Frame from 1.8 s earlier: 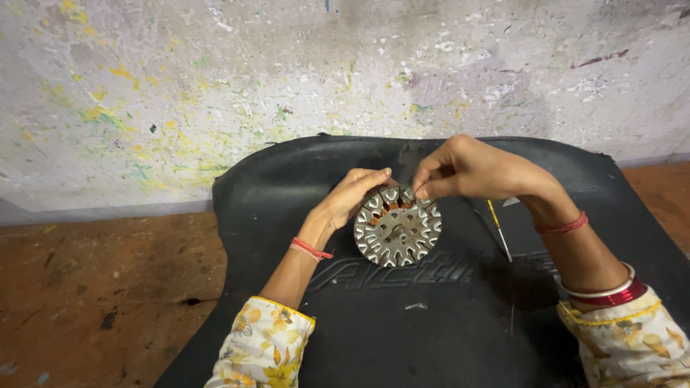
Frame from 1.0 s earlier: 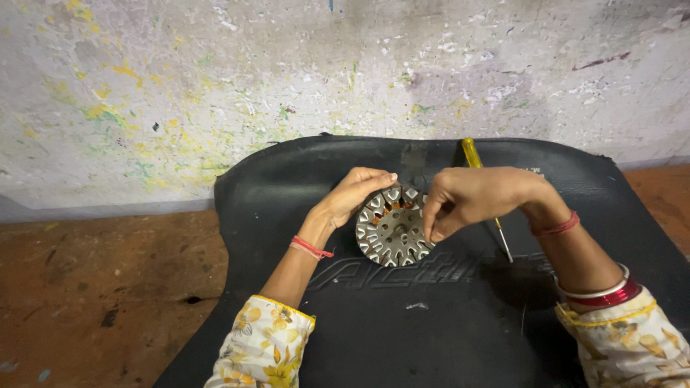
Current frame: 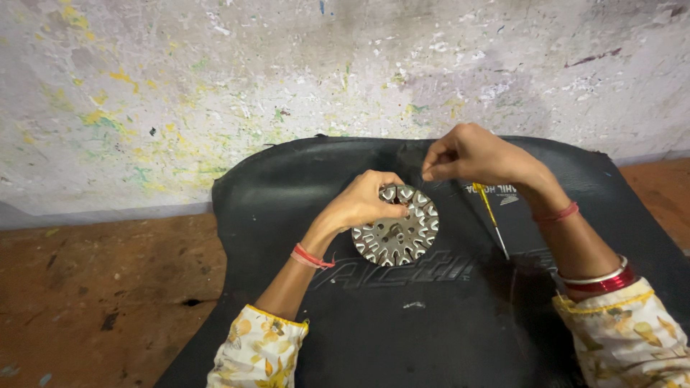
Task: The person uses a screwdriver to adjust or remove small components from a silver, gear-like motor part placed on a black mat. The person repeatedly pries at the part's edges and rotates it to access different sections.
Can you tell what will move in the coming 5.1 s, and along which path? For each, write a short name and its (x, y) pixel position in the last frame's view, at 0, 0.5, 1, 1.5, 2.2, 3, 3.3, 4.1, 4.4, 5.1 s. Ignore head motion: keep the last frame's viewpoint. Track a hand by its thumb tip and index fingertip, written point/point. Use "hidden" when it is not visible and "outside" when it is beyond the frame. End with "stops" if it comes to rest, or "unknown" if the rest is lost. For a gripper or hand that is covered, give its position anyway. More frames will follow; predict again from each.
thin copper wire: (423, 180) (417, 185) (421, 181) (411, 185) (407, 175) (404, 192) (406, 191) (410, 186) (407, 194) hidden
left hand: (405, 213)/(403, 198) (408, 209)/(404, 201) (406, 212)/(403, 198) (409, 211)/(407, 193) (386, 163)/(390, 191) (390, 170)/(401, 183) (389, 172)/(401, 186) (391, 176)/(397, 193) (389, 177)/(397, 193) (397, 175)/(401, 189)
right hand: (428, 180)/(427, 175) (423, 184)/(423, 179) (427, 180)/(428, 176) (419, 184)/(418, 180) (412, 173)/(413, 172) (413, 193)/(404, 184) (412, 180)/(403, 172) (419, 186)/(410, 178) (417, 192)/(408, 184) (422, 223)/(406, 217)

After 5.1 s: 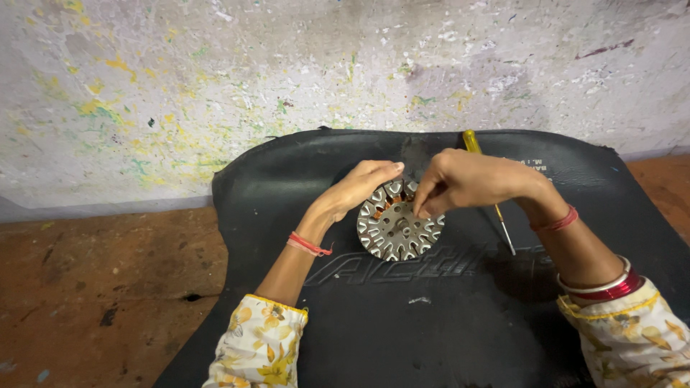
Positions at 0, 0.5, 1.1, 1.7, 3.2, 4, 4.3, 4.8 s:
left hand: (400, 169)/(403, 183) (409, 207)/(406, 193) (412, 205)/(408, 193) (399, 163)/(407, 180) (393, 171)/(393, 189) (397, 191)/(391, 183) (401, 195)/(390, 189) (399, 197)/(390, 190)
right hand: (426, 217)/(409, 211) (433, 201)/(418, 194) (427, 180)/(424, 174) (414, 165)/(413, 162) (419, 199)/(408, 192) (426, 212)/(416, 205) (430, 192)/(423, 186) (420, 169)/(417, 163)

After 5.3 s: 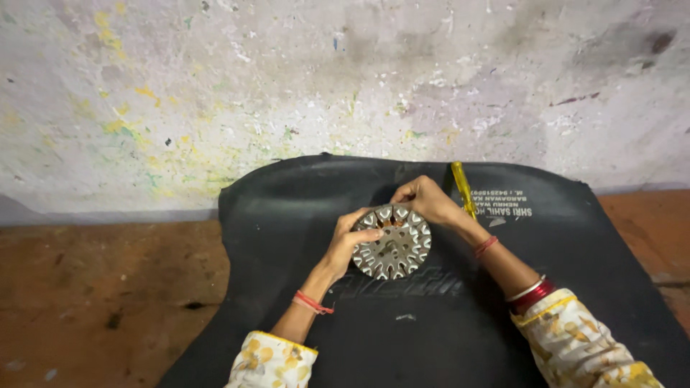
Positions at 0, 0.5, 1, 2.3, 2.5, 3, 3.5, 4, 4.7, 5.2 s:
left hand: (380, 230)/(388, 214) (389, 201)/(391, 195) (376, 201)/(373, 194) (360, 189)/(384, 201) (381, 207)/(389, 201) (395, 225)/(393, 219) (397, 228)/(394, 218) (399, 229)/(395, 218) (368, 189)/(395, 202) (376, 193)/(392, 207)
right hand: (395, 209)/(392, 208) (395, 199)/(394, 197) (415, 199)/(412, 195) (404, 228)/(397, 220) (405, 234)/(395, 224) (415, 248)/(405, 242) (418, 203)/(414, 196) (411, 204)/(408, 199) (400, 207)/(397, 208) (404, 201)/(403, 199)

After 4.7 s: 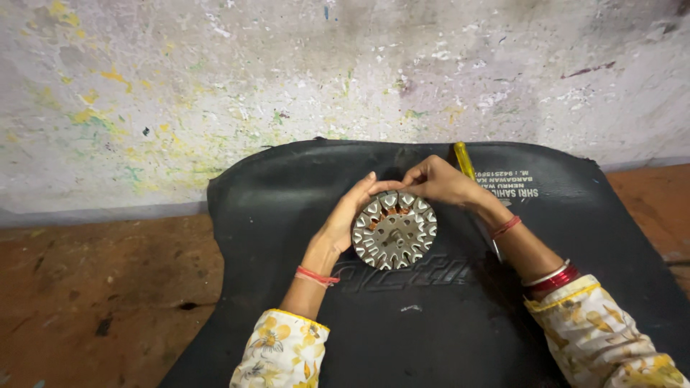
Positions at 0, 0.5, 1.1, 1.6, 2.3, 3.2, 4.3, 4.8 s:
thin copper wire: (402, 188) (401, 190) (395, 191) (400, 201) hidden hidden hidden hidden
left hand: (372, 176)/(401, 189) (380, 180)/(396, 194) (383, 183)/(394, 202) (386, 186)/(392, 203) (387, 188)/(393, 203) (408, 221)/(403, 204) (407, 207)/(404, 204) (406, 217)/(401, 202)
right hand: (405, 194)/(401, 195) (410, 188)/(408, 186) (400, 188)/(401, 186) (410, 200)/(407, 192) (413, 205)/(410, 198) (491, 299)/(484, 303) (459, 82)/(460, 79) (490, 155)/(494, 147)

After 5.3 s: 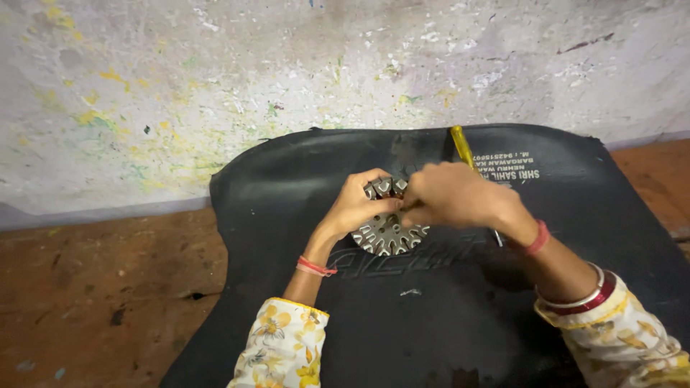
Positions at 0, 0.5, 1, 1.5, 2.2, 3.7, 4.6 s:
left hand: (398, 205)/(398, 190) (397, 203)/(402, 191) (399, 204)/(399, 196) (401, 204)/(399, 197) (404, 206)/(400, 195) (407, 209)/(406, 190) (373, 169)/(383, 183)
right hand: (409, 223)/(408, 211) (422, 214)/(426, 209) (422, 180)/(420, 172) (417, 192)/(411, 187) (428, 197)/(420, 191) (402, 179)/(401, 177) (405, 182)/(399, 175)

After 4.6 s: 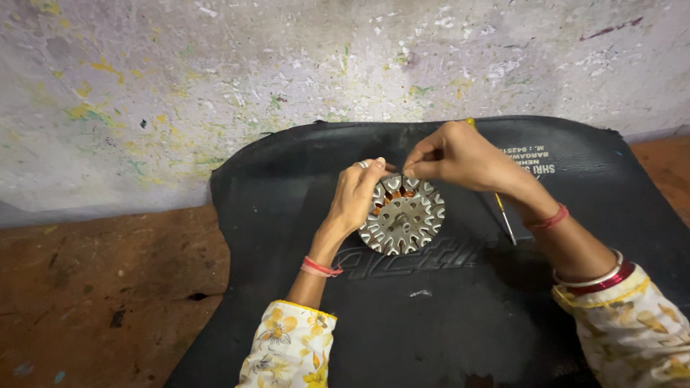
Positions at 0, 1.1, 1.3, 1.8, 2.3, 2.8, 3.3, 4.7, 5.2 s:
left hand: (378, 160)/(388, 175) (410, 198)/(404, 181) (410, 200)/(403, 183) (411, 200)/(404, 187) (381, 158)/(403, 180) (372, 154)/(384, 170) (385, 160)/(381, 179) (411, 201)/(404, 185) (411, 202)/(405, 182)
right hand: (412, 174)/(406, 167) (428, 194)/(421, 184) (428, 173)/(425, 166) (427, 167)/(424, 161) (409, 171)/(408, 168) (410, 170)/(406, 165) (416, 205)/(406, 196) (421, 166)/(419, 160) (413, 166)/(411, 165)

